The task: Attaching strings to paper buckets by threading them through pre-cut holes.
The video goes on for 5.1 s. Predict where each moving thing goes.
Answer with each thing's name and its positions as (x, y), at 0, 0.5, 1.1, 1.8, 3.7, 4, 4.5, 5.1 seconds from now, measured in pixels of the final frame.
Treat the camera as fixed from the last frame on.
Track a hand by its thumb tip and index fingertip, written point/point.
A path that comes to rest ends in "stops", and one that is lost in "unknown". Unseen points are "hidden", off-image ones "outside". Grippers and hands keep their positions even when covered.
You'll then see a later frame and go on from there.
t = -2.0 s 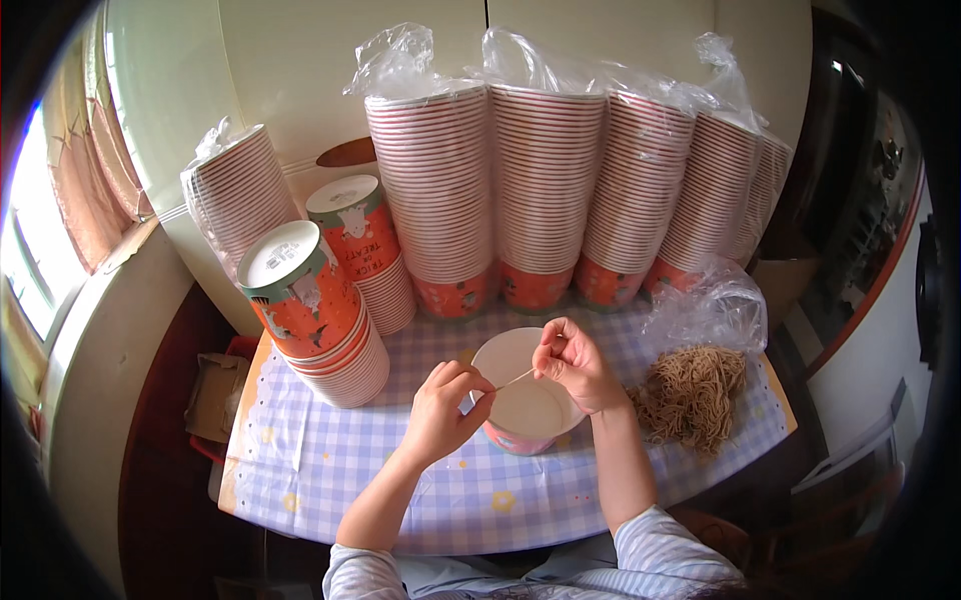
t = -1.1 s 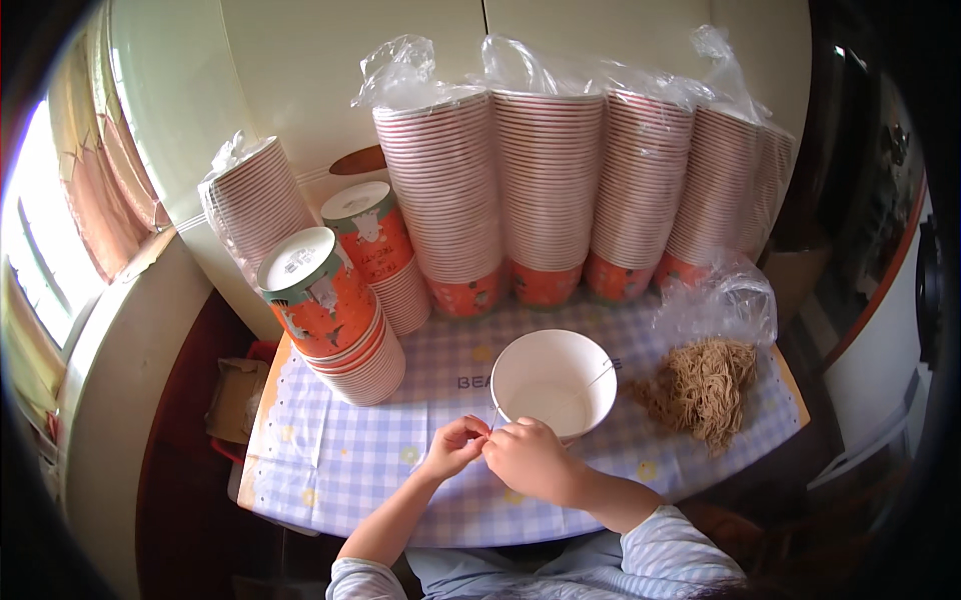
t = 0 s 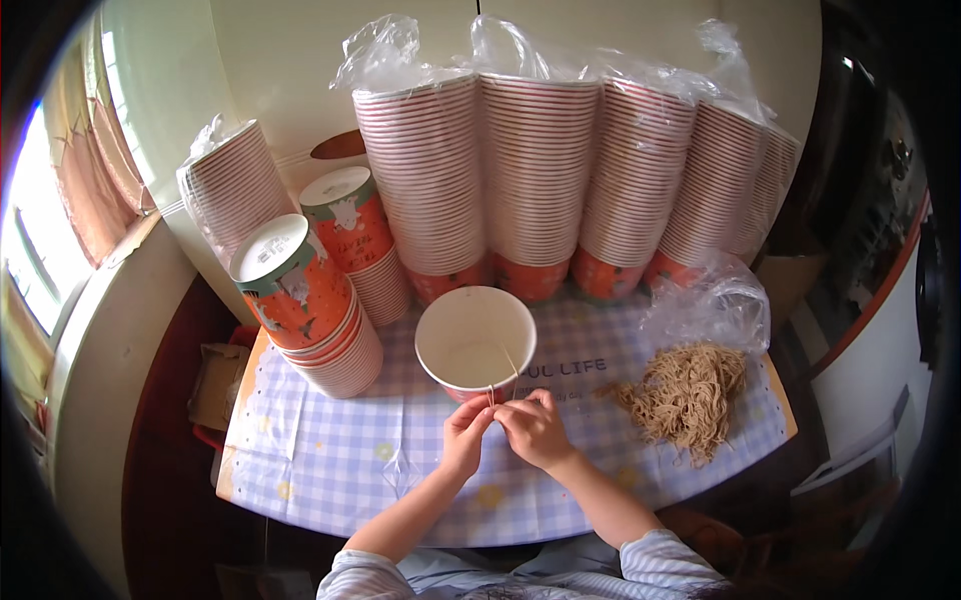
orange Halloween paper bucket: (475, 343) (505, 343) (515, 344) (495, 345) (493, 353) (500, 356) (499, 353) (480, 374)
tan twine string: (509, 364) (539, 362) (542, 368) (535, 366) (539, 382) (549, 373) (530, 388) hidden
left hand: (486, 409)/(492, 397) (472, 407)/(478, 404) (489, 417)/(491, 411) (472, 410)/(471, 409) (466, 399)/(468, 401) (458, 393)/(462, 396) (433, 380)/(438, 389) (396, 368)/(405, 356)
right hand: (503, 417)/(498, 414) (501, 416)/(499, 409) (501, 418)/(503, 415) (509, 418)/(497, 401) (494, 440)/(489, 442) (488, 436)/(490, 436) (528, 395)/(532, 366) (518, 344)/(502, 344)

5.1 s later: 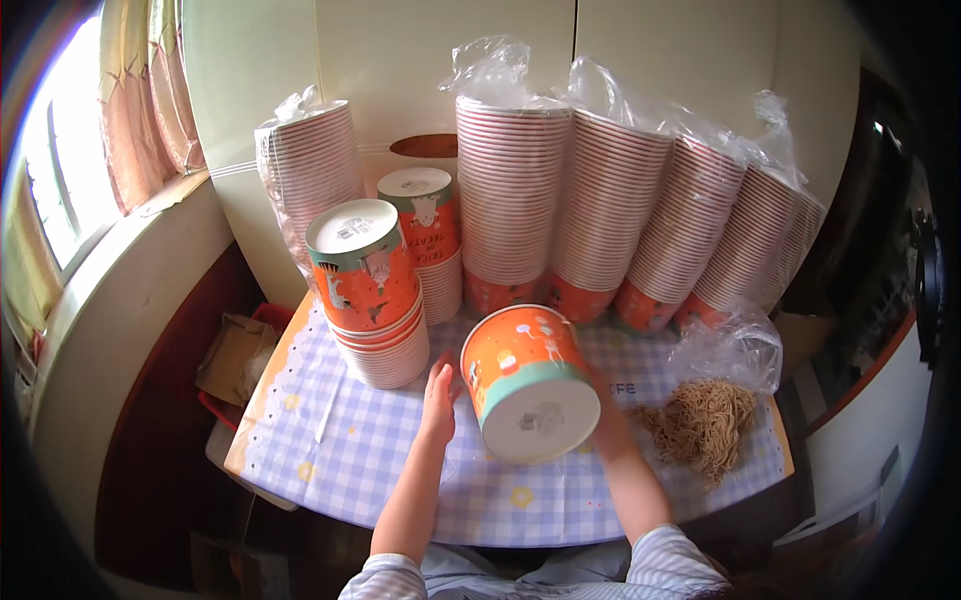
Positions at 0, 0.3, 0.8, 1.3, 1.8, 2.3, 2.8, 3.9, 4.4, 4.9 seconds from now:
orange Halloween paper bucket: (529, 381) (513, 377) (502, 356) (513, 350) (493, 331) (500, 332) (485, 331) (441, 340) (445, 355) (445, 355)
orange Halloween paper bucket: (363, 265) (363, 265) (363, 265) (363, 265) (363, 265) (363, 265) (363, 265) (354, 252) (382, 222) (432, 275)
orange Halloween paper bucket: hidden hidden hidden hidden hidden hidden hidden hidden (363, 308) (390, 342)
left hand: (444, 366)/(452, 355) (450, 371)/(455, 369) (442, 380)/(435, 363) (483, 387)/(462, 351) (452, 386)/(443, 348) (448, 382)/(447, 358) (451, 384)/(451, 367) (473, 378)/(445, 345) (411, 356)/(418, 344) (422, 389)/(431, 358)
right hand: (570, 357)/(553, 356) (551, 369)/(541, 371) (563, 371)/(562, 357) (521, 395)/(530, 363) (511, 380)/(516, 351) (520, 375)/(529, 343) (516, 375)/(523, 341) (378, 226)/(378, 218) (469, 182)/(462, 178) (523, 311)/(523, 309)

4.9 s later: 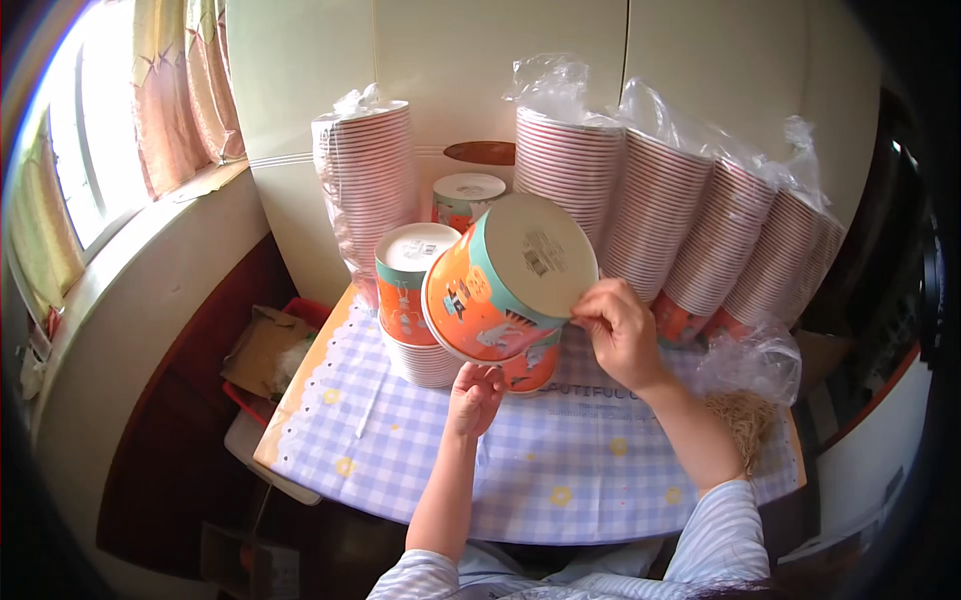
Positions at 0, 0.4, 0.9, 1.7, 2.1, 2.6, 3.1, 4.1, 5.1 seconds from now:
orange Halloween paper bucket: (510, 274) (559, 301) (680, 285) (642, 348) (653, 342) stops
orange Halloween paper bucket: (449, 339) (486, 358) (537, 324) (552, 333) (600, 399) (595, 457) (519, 452) (576, 387) (577, 392)
left hand: (472, 387)/(481, 358) (502, 383)/(510, 378) (479, 369)/(484, 366) (509, 387)/(518, 376) (539, 420)/(543, 413) (549, 437)/(554, 437) (493, 401)/(510, 398) (516, 397)/(520, 362) (549, 422)/(543, 407)
right hand: (581, 314)/(584, 311) (624, 344)/(631, 342) (741, 315)/(740, 318) (651, 372)/(656, 353) (619, 414)/(606, 398) (631, 411)/(618, 405) (601, 443)/(592, 433) (612, 437)/(611, 427) (598, 448)/(594, 431)

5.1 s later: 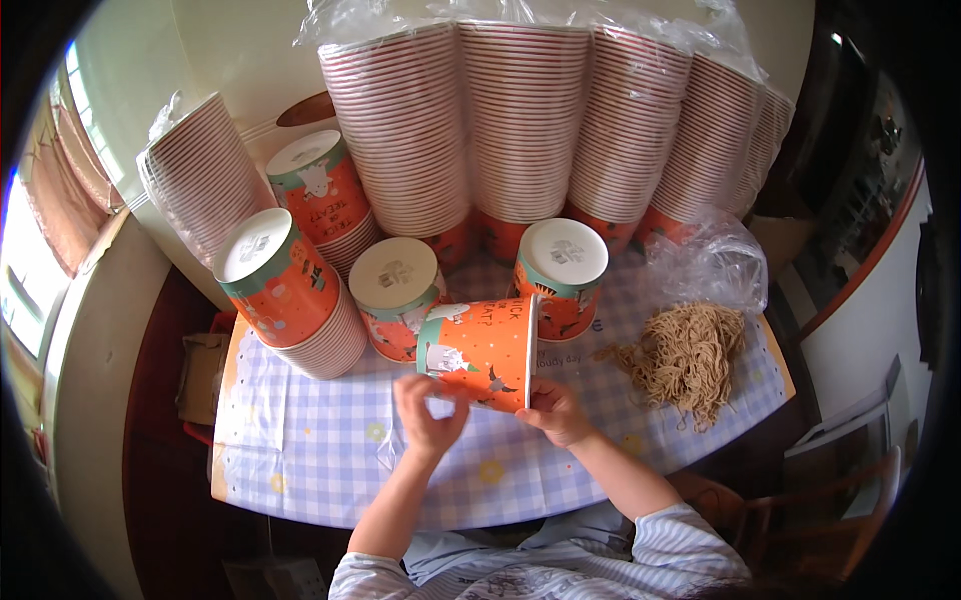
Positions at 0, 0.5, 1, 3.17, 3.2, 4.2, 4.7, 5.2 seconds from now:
tan twine string: hidden hidden hidden (588, 385) (588, 385) (586, 398) (586, 398) (543, 383)
left hand: (457, 392)/(438, 383) (498, 414)/(490, 406) (484, 412)/(478, 402) (527, 423)/(524, 397) (527, 424)/(522, 398) (510, 420)/(511, 404) (500, 418)/(500, 410) (482, 409)/(479, 408)
right hand: (519, 414)/(512, 394) (506, 427)/(502, 406) (502, 430)/(500, 410) (540, 378)/(539, 370) (539, 378)/(537, 371) (512, 419)/(521, 408) (508, 423)/(515, 410) (589, 345)/(596, 339)

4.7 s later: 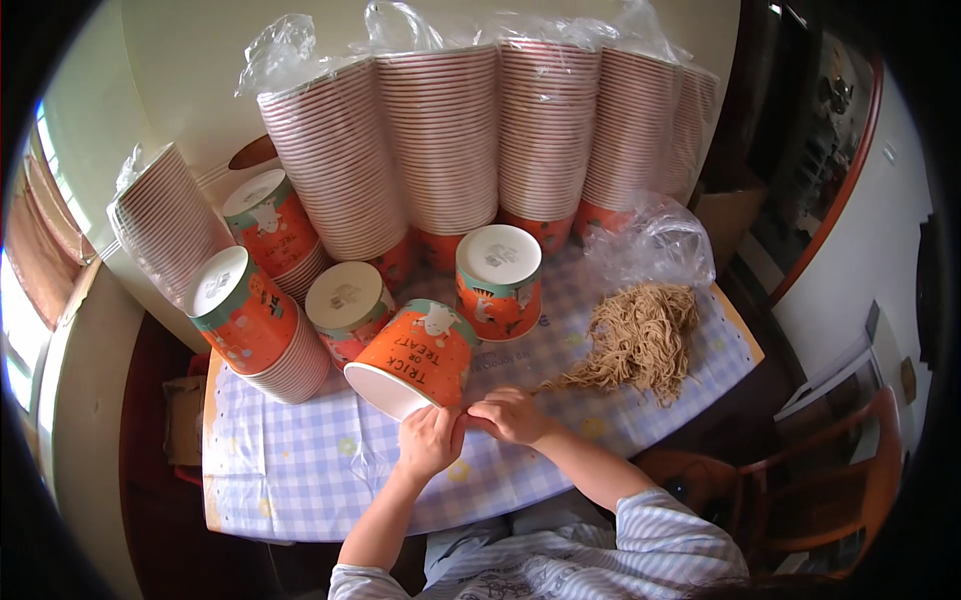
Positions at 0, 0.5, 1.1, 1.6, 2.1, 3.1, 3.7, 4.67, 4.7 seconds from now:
orange Halloween paper bucket: (413, 360) (415, 362) (418, 367) (419, 365) (422, 363) (413, 363) (416, 358) (432, 364) (432, 364)
tan twine string: (538, 388) (497, 381) (495, 383) (484, 379) (484, 381) (463, 406) (467, 405) (470, 432) (470, 432)
left hand: (459, 418)/(457, 410) (440, 411)/(436, 410) (443, 412)/(436, 413) (449, 414)/(441, 413) (450, 414)/(442, 413) (454, 411)/(447, 409) (467, 419)/(411, 383) (464, 433)/(461, 431) (466, 434)/(463, 431)
right hand: (467, 422)/(469, 408) (540, 340)/(546, 334) (537, 341)/(543, 336) (515, 346)/(521, 346) (512, 348)/(516, 346) (471, 416)/(467, 398) (473, 405)/(467, 401) (477, 431)/(474, 423) (477, 431)/(474, 423)

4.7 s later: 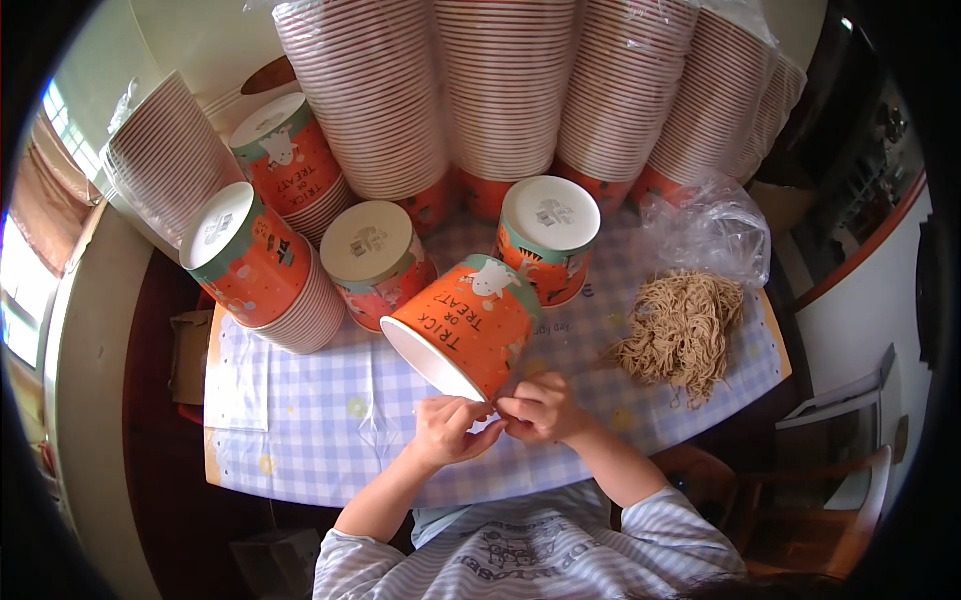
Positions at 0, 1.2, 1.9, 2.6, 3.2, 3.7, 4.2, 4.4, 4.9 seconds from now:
tan twine string: (495, 412) (488, 399) (489, 388) (491, 391) (490, 393) (478, 402) (497, 391) (500, 391) (503, 399)
left hand: (490, 413)/(488, 411) (482, 400)/(479, 404) (472, 391)/(475, 388) (478, 398)/(483, 396) (476, 396)/(478, 391) (463, 396)/(469, 394) (471, 419)/(478, 417) (480, 421)/(485, 419) (488, 415)/(495, 410)
right hand: (502, 411)/(501, 404) (496, 406)/(497, 400) (499, 391)/(497, 383) (500, 393)/(501, 387) (498, 395)/(497, 385) (483, 411)/(497, 392) (492, 395)/(501, 382) (492, 393)/(503, 380) (491, 403)/(498, 388)

